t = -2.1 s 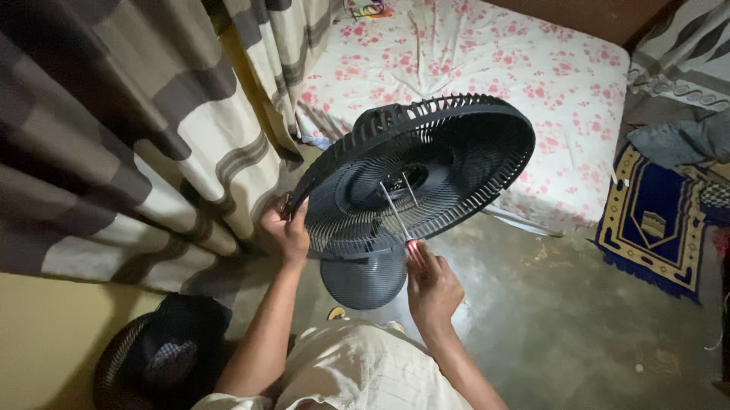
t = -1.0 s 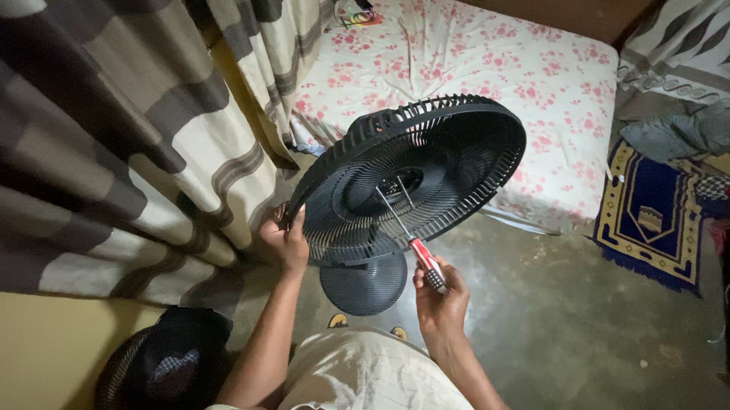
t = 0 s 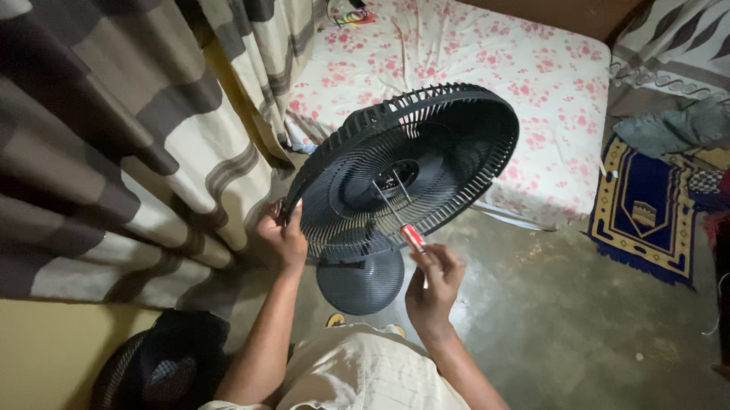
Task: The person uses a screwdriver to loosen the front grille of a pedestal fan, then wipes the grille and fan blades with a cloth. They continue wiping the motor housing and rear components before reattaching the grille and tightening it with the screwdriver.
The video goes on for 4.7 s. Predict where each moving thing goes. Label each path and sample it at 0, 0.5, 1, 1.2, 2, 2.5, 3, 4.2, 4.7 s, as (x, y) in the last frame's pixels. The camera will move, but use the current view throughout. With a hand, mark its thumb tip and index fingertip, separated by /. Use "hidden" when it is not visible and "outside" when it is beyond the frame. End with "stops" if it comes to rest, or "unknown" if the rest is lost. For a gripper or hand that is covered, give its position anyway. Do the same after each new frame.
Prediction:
black round fan grille: (396, 177) (394, 177) (396, 178) (396, 179) (391, 211) (382, 218) (383, 223) (398, 215) (414, 220)
screwdriver with red and white handle: (405, 228) (405, 227) (406, 232) (407, 240) (410, 283) (436, 291) (405, 262) (396, 250) (423, 247)
left hand: (296, 201)/(296, 215) (289, 199)/(290, 209) (290, 205)/(289, 218) (282, 205)/(281, 219) (265, 237)/(259, 257) (258, 251)/(261, 258) (258, 257)/(255, 275) (285, 240)/(280, 259) (309, 239)/(304, 246)
right hand: (421, 261)/(421, 250) (422, 256)/(425, 243) (415, 262)/(419, 252) (416, 271)/(423, 251) (419, 316)/(414, 277) (440, 331)/(439, 292) (401, 265)/(404, 250) (401, 251)/(399, 244) (415, 248)/(424, 240)

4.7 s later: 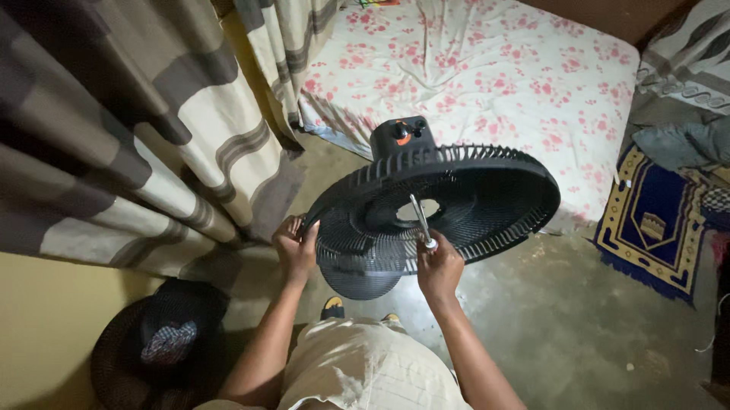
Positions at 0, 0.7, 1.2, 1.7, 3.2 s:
screwdriver with red and white handle: (429, 239) (424, 265) (366, 314) (319, 319) hidden
left hand: (316, 221)/(310, 227) (316, 267)/(323, 266) (359, 310)/(368, 311) (300, 321)/(312, 322) (298, 373)/(288, 355)
right hand: (420, 239)/(430, 232) (413, 268)/(412, 266) (362, 321)/(364, 315) (316, 337)/(325, 331) (301, 374)/(299, 382)

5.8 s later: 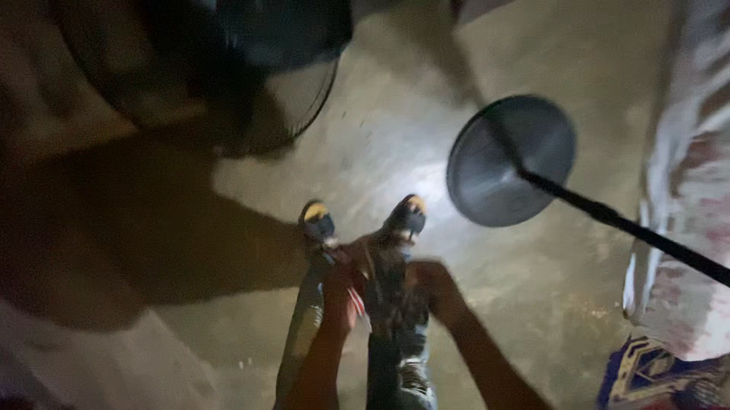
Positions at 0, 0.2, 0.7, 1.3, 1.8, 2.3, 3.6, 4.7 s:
screwdriver with red and white handle: (351, 296) (421, 318) outside hidden hidden hidden hidden hidden
blue checkered cloth: (401, 294) outside hidden hidden hidden hidden hidden hidden
left hand: (357, 263)/(366, 261) (453, 343)/(451, 328) outside unknown
right hand: (413, 267)/(404, 266) (457, 325)/(454, 302) outside outside outside outside unknown

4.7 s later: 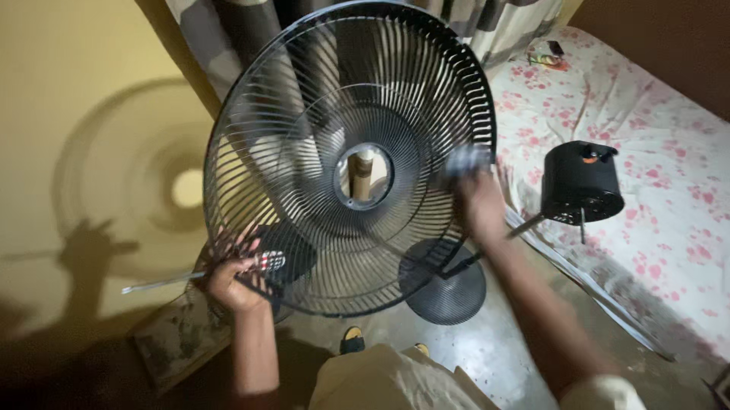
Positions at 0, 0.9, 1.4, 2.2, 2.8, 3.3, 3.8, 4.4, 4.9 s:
black round fan grille: (363, 175) (393, 179) (407, 181) (383, 193) (396, 217) (395, 187) (402, 224) (394, 210) (412, 201)
screwdriver with red and white handle: (211, 273) (247, 261) (260, 257) (308, 221) (257, 234) (255, 238) (375, 265) (356, 234) (354, 217)
blue checkered cloth: (465, 165) (385, 207) (428, 176) (378, 261) (547, 261) (509, 242) (424, 200) (438, 214) (510, 175)
left hand: (242, 263)/(233, 227) (276, 250)/(268, 220) (290, 247)/(282, 216) (327, 202)/(322, 194) (259, 221)/(278, 230) (280, 246)/(275, 199) (410, 277)/(407, 239) (395, 253)/(389, 214) (389, 238)/(390, 191)
right hand: (460, 197)/(459, 184) (401, 234)/(388, 204) (419, 200)/(435, 170) (372, 281)/(379, 265) (551, 242)/(555, 224) (508, 228)/(511, 218) (429, 218)/(438, 187) (424, 251)/(425, 239) (517, 197)/(518, 177)

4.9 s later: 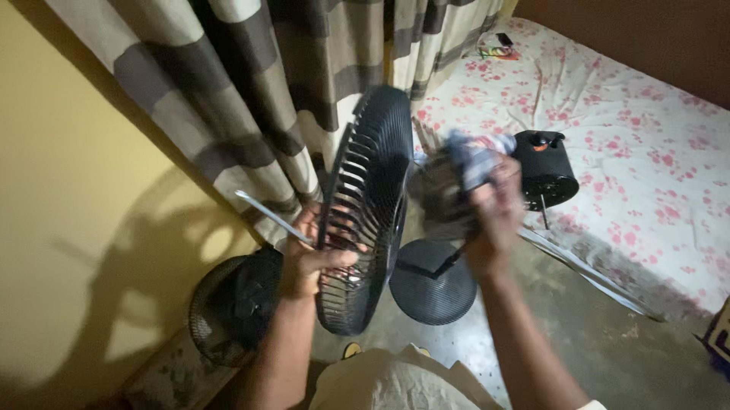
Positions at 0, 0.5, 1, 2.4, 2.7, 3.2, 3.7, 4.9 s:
black round fan grille: (374, 214) (398, 245) (378, 229) (365, 243) (348, 220) (385, 215) (374, 179) (384, 208)
screwdriver with red and white handle: (310, 243) (348, 268) (329, 264) (315, 267) (283, 255) (297, 262) (327, 215) (362, 200)
blue checkered cloth: (459, 177) (434, 107) (426, 166) (420, 141) (408, 206) (455, 173) (393, 231) (389, 180)
left hand: (349, 259)/(344, 211) (383, 284)/(383, 245) (365, 273)/(366, 239) (345, 277)/(353, 247) (317, 262)/(323, 232) (325, 288)/(340, 251) (361, 223)/(367, 192) (383, 186)/(390, 183)
right hand: (467, 198)/(467, 177) (442, 119)/(449, 98) (437, 174)/(429, 160) (420, 178)/(413, 159) (421, 203)/(418, 192) (468, 133)/(465, 132) (403, 217)/(397, 218) (386, 206)/(394, 179)

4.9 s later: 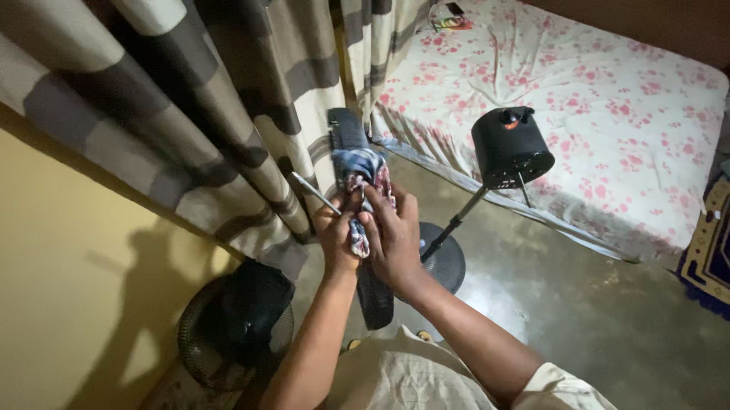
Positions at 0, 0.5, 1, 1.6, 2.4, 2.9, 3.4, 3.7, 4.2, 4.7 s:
black round fan grille: (363, 216) (375, 226) (374, 252) (361, 173) (357, 179) (348, 200) (377, 203) (377, 213) (378, 223) (380, 268)
screwdriver with red and white handle: (339, 212) (355, 207) (345, 195) (326, 193) (239, 290) (233, 298) (230, 306) (233, 314) (293, 300) (323, 320)
blue checkered cloth: (364, 188) (401, 210) (390, 178) (415, 289) (467, 231) (476, 226) (487, 236) (483, 223) (381, 237) (385, 108)
left hand: (358, 194)/(365, 188) (364, 188)/(371, 214) (354, 174)/(366, 185) (358, 191)/(355, 168) (236, 274)/(247, 257) (224, 276)/(240, 260) (235, 325)/(248, 266) (261, 329)/(241, 259) (330, 303)/(317, 248) (364, 339)/(369, 293)
right hand: (364, 217)/(369, 186) (395, 234)/(399, 210) (387, 221)/(383, 201) (422, 267)/(413, 259) (469, 208)/(462, 199) (493, 196)/(476, 196) (489, 208)/(476, 206) (500, 197)/(502, 203) (366, 253)/(362, 219) (384, 114)/(383, 100)

